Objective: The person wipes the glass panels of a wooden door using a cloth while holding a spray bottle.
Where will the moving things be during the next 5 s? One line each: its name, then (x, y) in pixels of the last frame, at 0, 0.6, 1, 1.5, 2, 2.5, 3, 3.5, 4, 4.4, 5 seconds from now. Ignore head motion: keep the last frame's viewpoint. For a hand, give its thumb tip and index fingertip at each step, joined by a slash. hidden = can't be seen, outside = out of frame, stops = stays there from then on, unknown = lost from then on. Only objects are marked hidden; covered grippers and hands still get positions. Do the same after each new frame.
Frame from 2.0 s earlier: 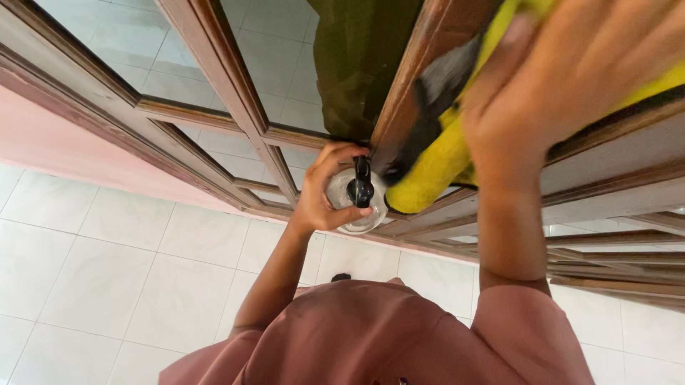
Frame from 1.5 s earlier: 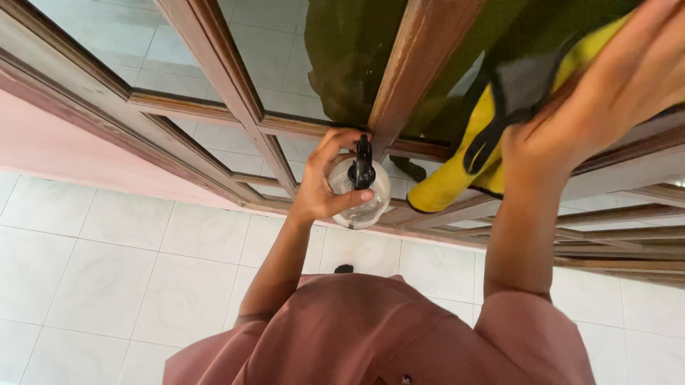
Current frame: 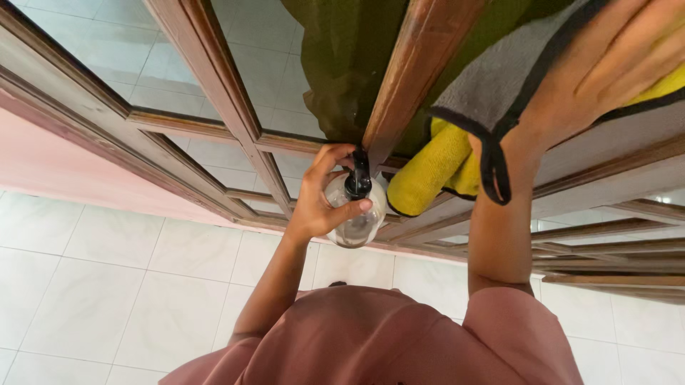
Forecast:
yellow and grey cloth: (503, 102) (509, 133) (444, 150) (496, 93) (505, 120) (422, 160) (450, 121) (492, 117) (452, 174) (481, 124) (495, 114)
right hand: (521, 35)/(620, 13) (470, 131)/(566, 85) (426, 130)/(455, 96) (490, 50)/outside (505, 95)/(565, 66) (405, 146)/(406, 119) (475, 65)/(521, 8) (493, 88)/(559, 41) (435, 160)/(475, 134) (459, 112)/(490, 72) (502, 82)/(580, 57)

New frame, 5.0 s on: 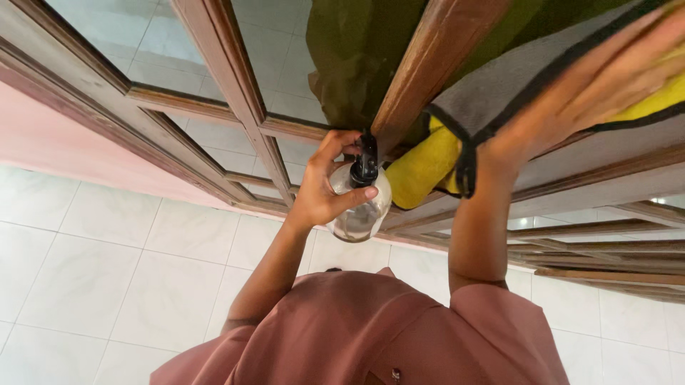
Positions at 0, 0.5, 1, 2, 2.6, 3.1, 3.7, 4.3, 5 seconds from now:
yellow and grey cloth: (514, 107) (527, 105) (503, 133) (534, 109) (543, 102) (525, 141) (545, 131) (512, 154) (531, 133)
left hand: (375, 193)/(362, 137) (378, 200)/(366, 142) (376, 205)/(366, 146) (375, 207)/(367, 149) (377, 204)/(369, 146) stops
right hand: (524, 73)/(611, 50) (552, 69)/(624, 56) (484, 113)/(555, 84) (480, 99)/(575, 60) (572, 52)/(651, 29) (502, 115)/(570, 91) (496, 119)/(587, 79) (465, 156)/(521, 120) (511, 119)/(569, 75)

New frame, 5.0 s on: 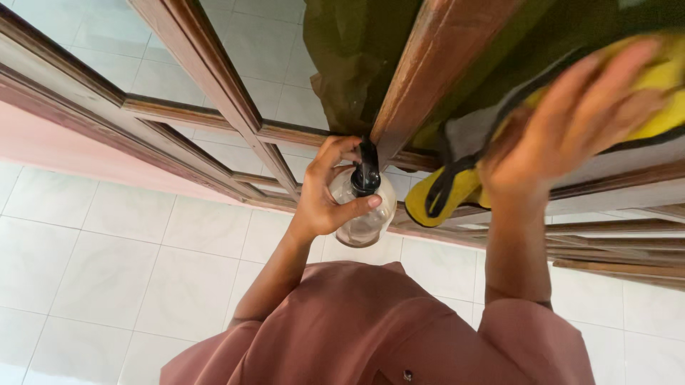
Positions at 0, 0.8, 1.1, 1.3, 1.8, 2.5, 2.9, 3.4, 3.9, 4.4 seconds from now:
clear spray bottle with black nozzle: (363, 198) (361, 200) (354, 199) (353, 198) (354, 199) (356, 192) (355, 189) (375, 195) (428, 231) (468, 295)
yellow and grey cloth: (535, 123) (549, 119) (446, 148) (476, 164) (466, 130) (441, 155) (499, 95) (444, 154) (494, 293) outside
left hand: (377, 202)/(363, 142) (377, 202)/(360, 142) (375, 199)/(360, 141) (369, 196)/(358, 145) (369, 196)/(356, 143) (369, 192)/(352, 138) (367, 185)/(353, 134) (392, 202)/(378, 146) (438, 248)/(459, 201) (468, 314)/(510, 276)
right hand: (514, 109)/(577, 59) (488, 106)/(602, 69) (436, 131)/(450, 102) (454, 152)/(489, 124) (440, 111)/(466, 80) (428, 139)/(432, 108) (513, 56)/(548, 20) (424, 145)/(435, 131) (497, 279)/(520, 287) outside

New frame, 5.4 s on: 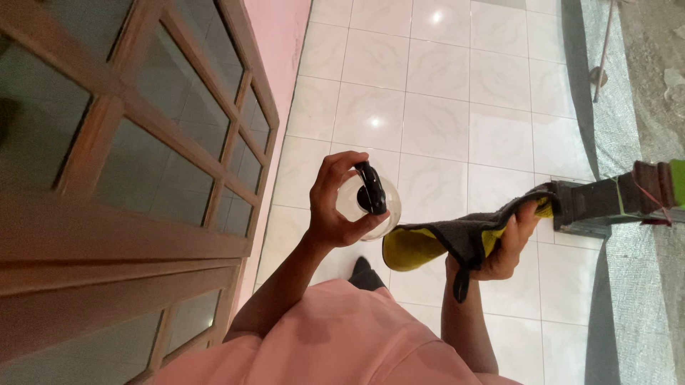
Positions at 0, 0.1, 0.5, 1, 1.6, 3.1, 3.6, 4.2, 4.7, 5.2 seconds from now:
clear spray bottle with black nozzle: (368, 202) (365, 202) (362, 193) (309, 209) (298, 236) (278, 274) (271, 273) (266, 293) (268, 303) (265, 308)
yellow and grey cloth: (467, 235) (466, 237) (473, 228) (403, 141) (312, 125) hidden (196, 203) (190, 159) (240, 219) (212, 184)
left hand: (386, 210)/(364, 156) (383, 208)/(360, 154) (382, 199)/(354, 142) (325, 196)/(270, 158) (324, 226)/(260, 206) (297, 261)/(237, 259) (290, 261)/(228, 260) (287, 294)/(202, 298) (287, 303)/(204, 314) (291, 307)/(202, 320)
right hand: (472, 221)/(513, 214) (469, 223)/(513, 216) (465, 218)/(511, 203) (396, 134)/(414, 104) (295, 128)/(299, 98) unknown

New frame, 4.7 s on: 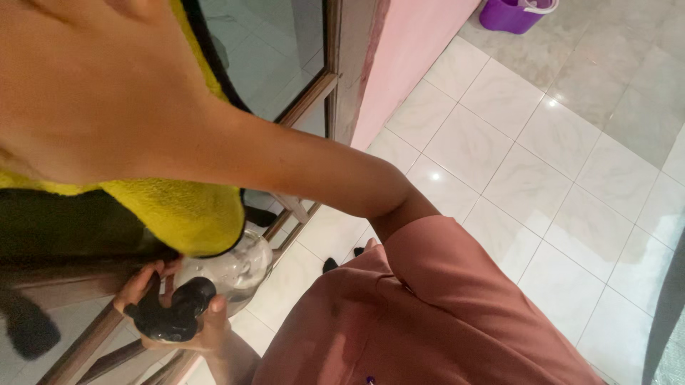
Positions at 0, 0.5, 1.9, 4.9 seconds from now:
clear spray bottle with black nozzle: (209, 287) (193, 289) (210, 259) (213, 258)
yellow and grey cloth: (177, 187) (187, 148) (200, 85) (138, 64)
left hand: (219, 295)/(151, 270) (207, 300)/(137, 273) (233, 258)/(166, 232) (241, 257)/(172, 227)
right hand: (48, 113)/outside (153, 194)/(105, 159) outside outside

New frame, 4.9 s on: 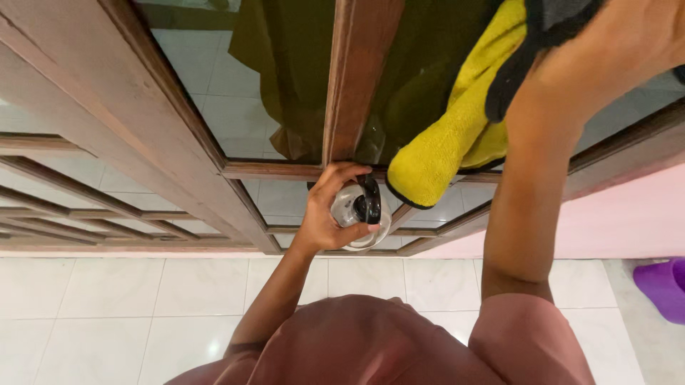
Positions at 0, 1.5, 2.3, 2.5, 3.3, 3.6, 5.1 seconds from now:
clear spray bottle with black nozzle: (362, 213) (354, 215) (347, 218) (348, 221) (358, 224) (358, 216) (355, 225)
yellow and grey cloth: (487, 96) (415, 116) (414, 127) (414, 129) (435, 140) (442, 144) (477, 100)
left hand: (374, 229)/(364, 174) (365, 230)/(359, 176) (356, 234)/(359, 177) (358, 237)/(360, 181) (366, 243)/(372, 185) (366, 239)/(371, 181) (364, 246)/(366, 187)
right hand: (538, 13)/outside (397, 98)/(403, 61) unknown

